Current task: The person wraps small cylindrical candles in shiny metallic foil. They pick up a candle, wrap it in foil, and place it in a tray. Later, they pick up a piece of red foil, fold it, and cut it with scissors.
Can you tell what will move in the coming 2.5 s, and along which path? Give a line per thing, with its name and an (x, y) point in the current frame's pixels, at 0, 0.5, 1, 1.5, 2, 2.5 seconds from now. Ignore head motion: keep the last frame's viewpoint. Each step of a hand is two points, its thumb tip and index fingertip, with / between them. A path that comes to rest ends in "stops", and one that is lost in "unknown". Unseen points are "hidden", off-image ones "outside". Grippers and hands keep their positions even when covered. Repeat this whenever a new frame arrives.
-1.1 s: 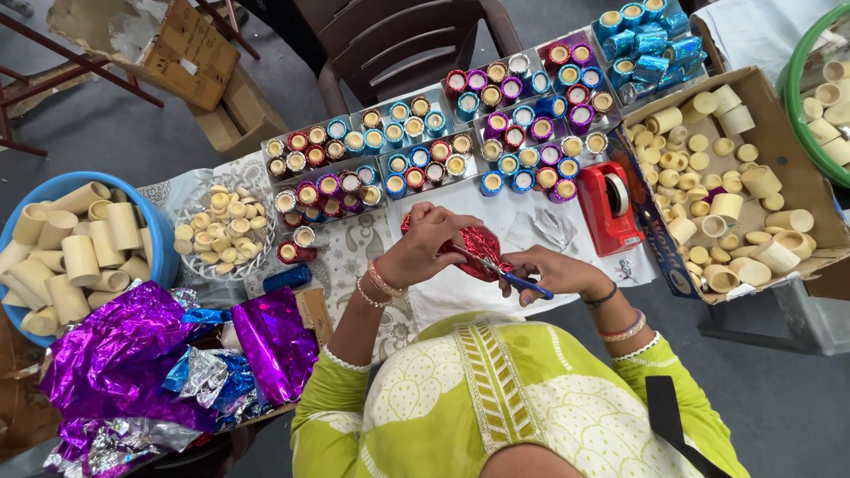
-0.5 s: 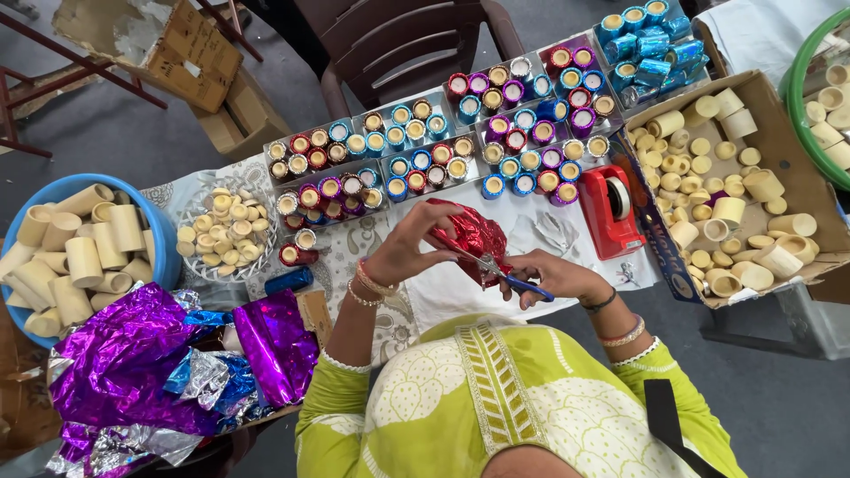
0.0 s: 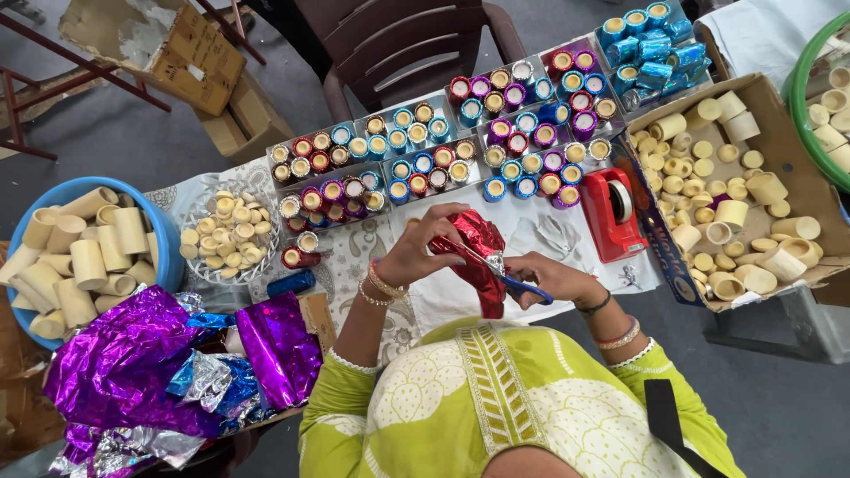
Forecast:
red foil sheet: (478, 252) (482, 259) (484, 259) (461, 255) (422, 268) (413, 269)
blue-handled scissors: (505, 275) (505, 277) (505, 278) (536, 253) (544, 259) (493, 252)
left hand: (464, 265)/(464, 213) (468, 270)/(464, 251) (473, 272)/(477, 240) (446, 254)/(440, 240) (400, 265)/(391, 260) (385, 273)/(382, 274)
right hand: (523, 313)/(501, 289) (515, 314)/(496, 287) (513, 312)/(502, 291) (526, 273)/(530, 243) (542, 263)/(549, 244) (486, 269)/(497, 249)

